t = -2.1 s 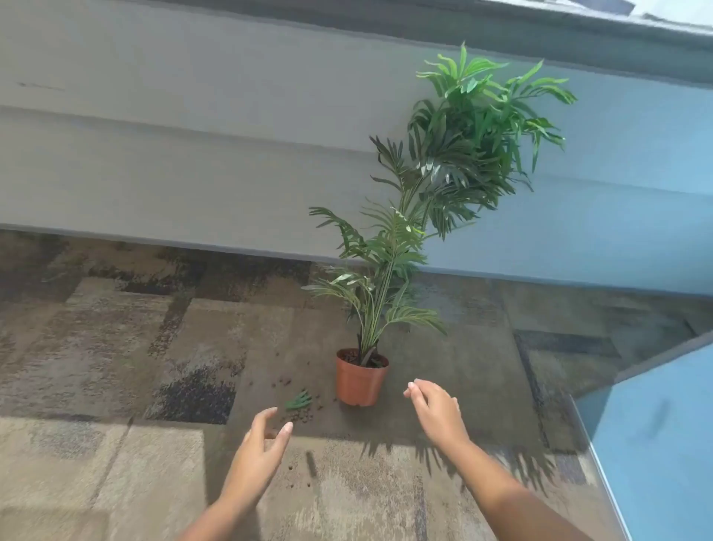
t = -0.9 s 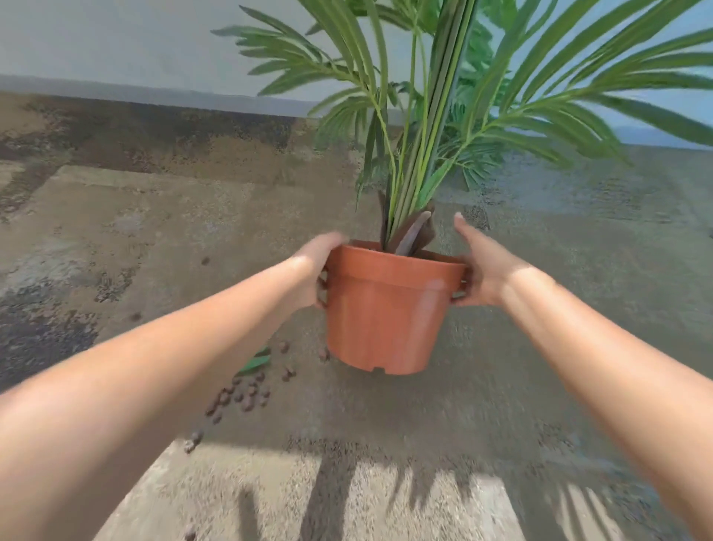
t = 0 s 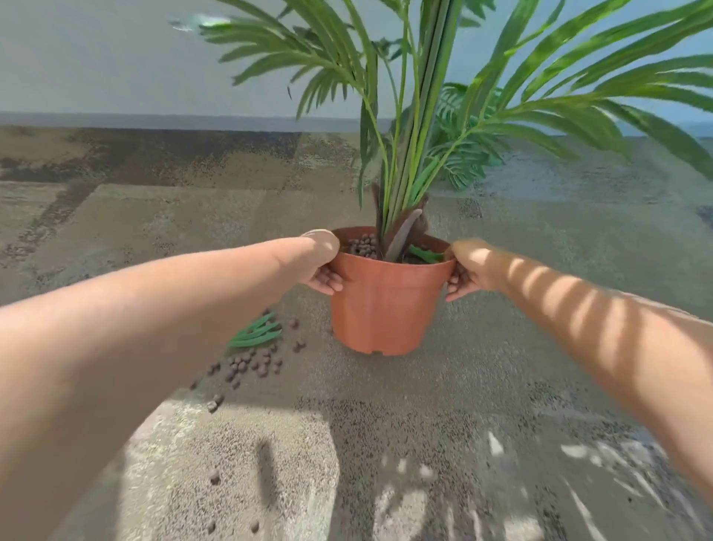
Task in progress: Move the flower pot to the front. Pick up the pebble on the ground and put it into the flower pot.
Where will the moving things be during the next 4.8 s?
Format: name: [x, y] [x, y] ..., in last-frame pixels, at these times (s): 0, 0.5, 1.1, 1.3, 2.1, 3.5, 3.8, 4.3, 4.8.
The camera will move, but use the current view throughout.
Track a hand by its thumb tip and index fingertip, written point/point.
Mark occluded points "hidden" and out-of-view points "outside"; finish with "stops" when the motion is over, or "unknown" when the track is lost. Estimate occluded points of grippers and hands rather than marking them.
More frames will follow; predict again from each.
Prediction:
orange flower pot with palm plant: [388, 289] [419, 242] [415, 226] stops
left hand: [329, 244]/[334, 270] [360, 213]/[365, 228] [365, 203]/[367, 195] [370, 210]/[367, 203] [285, 272]/[279, 273] [235, 459]/[194, 467] [221, 483]/[198, 476] [226, 469]/[217, 454] [298, 389]/[293, 390]
right hand: [451, 261]/[444, 269] [480, 216]/[479, 225] [472, 223]/[460, 214] [471, 225]/[462, 215] [447, 250]/[454, 248] outside/[256, 519] [273, 517]/[272, 503] [276, 471]/[277, 464] [335, 362]/[331, 353]

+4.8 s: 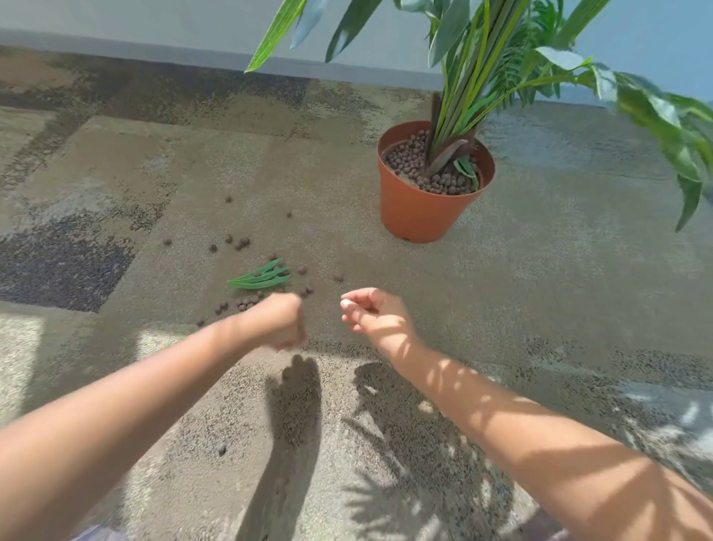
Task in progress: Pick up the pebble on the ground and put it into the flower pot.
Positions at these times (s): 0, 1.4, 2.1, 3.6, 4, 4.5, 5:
left hand: [309, 329]/[304, 330] [229, 381]/[230, 378] [233, 337]/[230, 336] [195, 237]/[195, 224] [237, 214]/[237, 190] [215, 202]/[222, 198] [217, 202]/[227, 198]
right hand: [349, 303]/[344, 295] [351, 345]/[344, 343] [355, 341]/[343, 333] [364, 266]/[339, 252] [357, 269]/[333, 254] [342, 266]/[322, 254] [289, 233]/[282, 209]

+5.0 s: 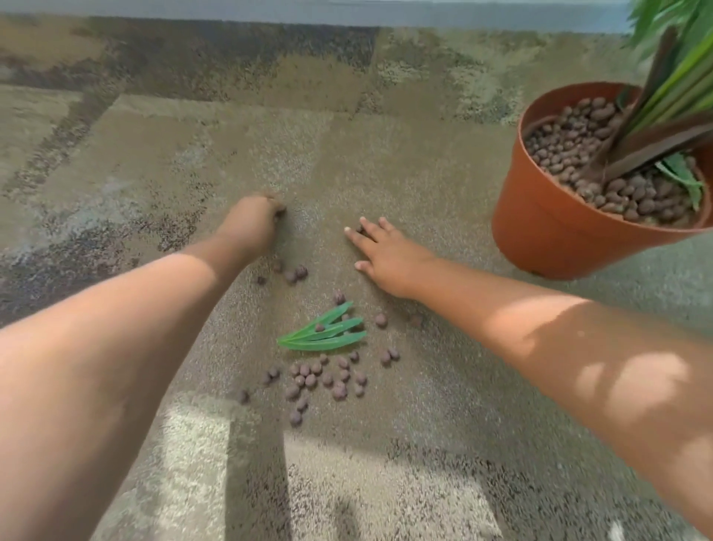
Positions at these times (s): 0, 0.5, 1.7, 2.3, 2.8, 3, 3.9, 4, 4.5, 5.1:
brown clay pebble: [424, 324] [424, 324] [424, 324] [424, 324] [424, 324] [424, 324] [417, 318] [417, 318] [413, 315] [396, 330]
small bunch of brown clay pebbles: [295, 274] [295, 274] [269, 267] [303, 252] [595, 155] [606, 142] hidden hidden hidden hidden
left hand: [264, 212]/[276, 204] [273, 238]/[277, 217] [202, 264]/[199, 258] [198, 266]/[196, 259] [346, 207]/[342, 201] [514, 129]/[513, 122] [291, 253]/[316, 237] [297, 262]/[314, 246] [314, 270]/[329, 251] [338, 304]/[349, 291]
right hand: [360, 258]/[350, 223] [358, 253]/[352, 219] [254, 272]/[260, 256] [287, 265]/[281, 253] [580, 161]/[575, 144] [587, 146]/[585, 132] [405, 332]/[389, 304] [394, 328]/[380, 296] [415, 330]/[395, 309] [407, 336]/[387, 329]

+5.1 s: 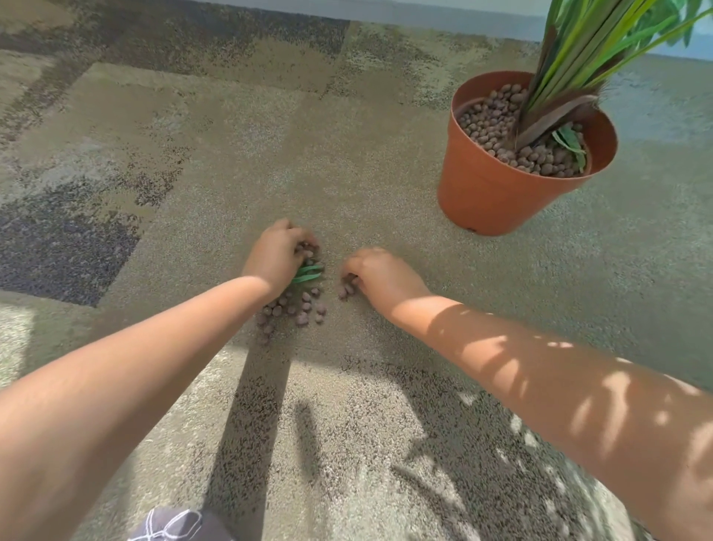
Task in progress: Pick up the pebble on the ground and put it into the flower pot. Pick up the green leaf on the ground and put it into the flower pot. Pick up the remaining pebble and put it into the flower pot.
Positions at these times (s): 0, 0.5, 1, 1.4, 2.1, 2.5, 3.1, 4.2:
green leaf sprig: [308, 272] [308, 272] [308, 272] [308, 272] [291, 263] [286, 267] [413, 141] [509, 150]
left hand: [303, 252]/[313, 241] [400, 192]/[406, 181] [419, 128]/[431, 97] [261, 246]/[281, 232] [273, 275]/[282, 251] [265, 280]/[266, 266] [423, 166]/[408, 157] [272, 248]/[301, 214]
right hand: [361, 275]/[345, 272] [460, 180]/[451, 161] [536, 138]/[528, 114] [394, 252]/[363, 236] [365, 300]/[349, 287] [380, 315]/[358, 299] [481, 157]/[474, 137] [322, 274]/[312, 256]

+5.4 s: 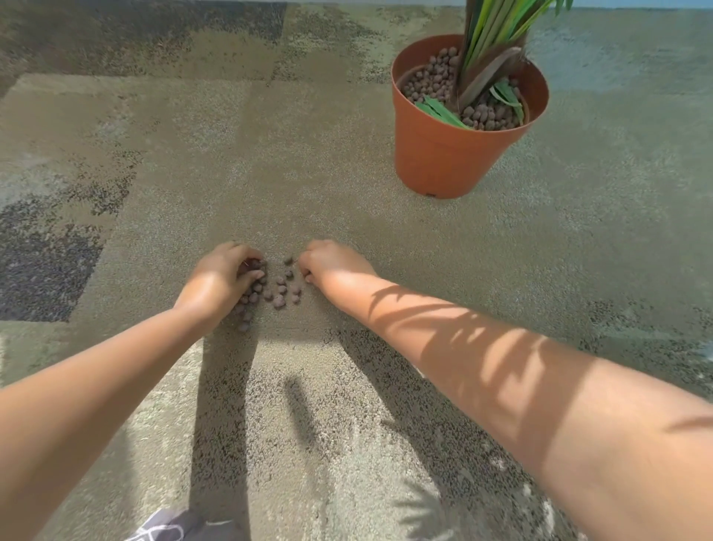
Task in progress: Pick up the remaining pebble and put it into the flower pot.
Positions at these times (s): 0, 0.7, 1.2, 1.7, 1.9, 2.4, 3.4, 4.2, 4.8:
left hand: [259, 267]/[258, 250] [259, 235]/[259, 229] [419, 95]/[417, 85] [308, 155]/[317, 135] [229, 240]/[240, 220] [217, 330]/[210, 308] [220, 307]/[217, 299] [364, 127]/[358, 120] [291, 151]/[288, 152]
right hand: [313, 265]/[308, 266] [357, 269]/[352, 263] [456, 100]/[458, 96] [431, 137]/[430, 111] [367, 221]/[360, 192] [291, 299]/[278, 288] [305, 301]/[286, 298] [400, 120]/[394, 113] [431, 139]/[414, 120]

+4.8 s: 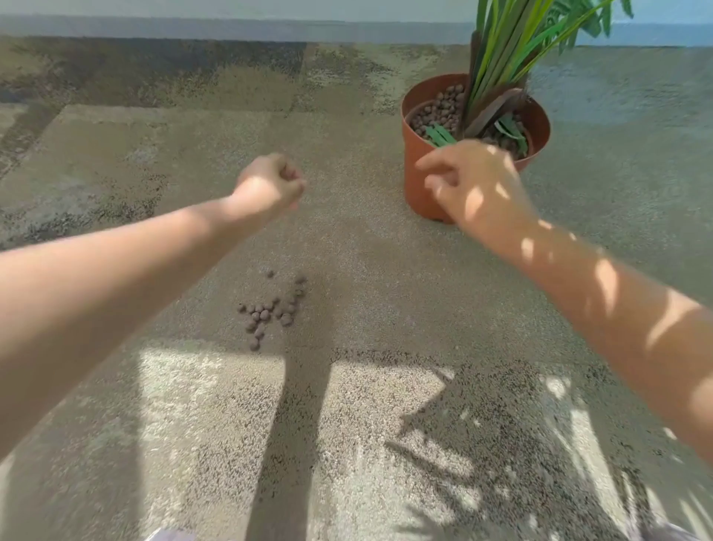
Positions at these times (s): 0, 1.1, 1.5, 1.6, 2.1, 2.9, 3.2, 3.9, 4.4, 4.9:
left hand: [307, 180]/[303, 180] [248, 281]/[256, 278] [224, 294]/[234, 286] [225, 298]/[233, 292] [241, 307]/[237, 302] [440, 107]/[439, 101] [394, 125]/[391, 105] [248, 326]/[257, 278] [257, 321]/[256, 307] [256, 322]/[257, 315]
right hand: [437, 171]/[422, 153] [310, 289]/[305, 281] [320, 301]/[314, 293] [321, 303]/[317, 296] [331, 313]/[327, 304] [481, 105]/[483, 96] [498, 126]/[495, 90] [286, 302]/[277, 285] [297, 312]/[277, 296] [303, 327]/[300, 315]

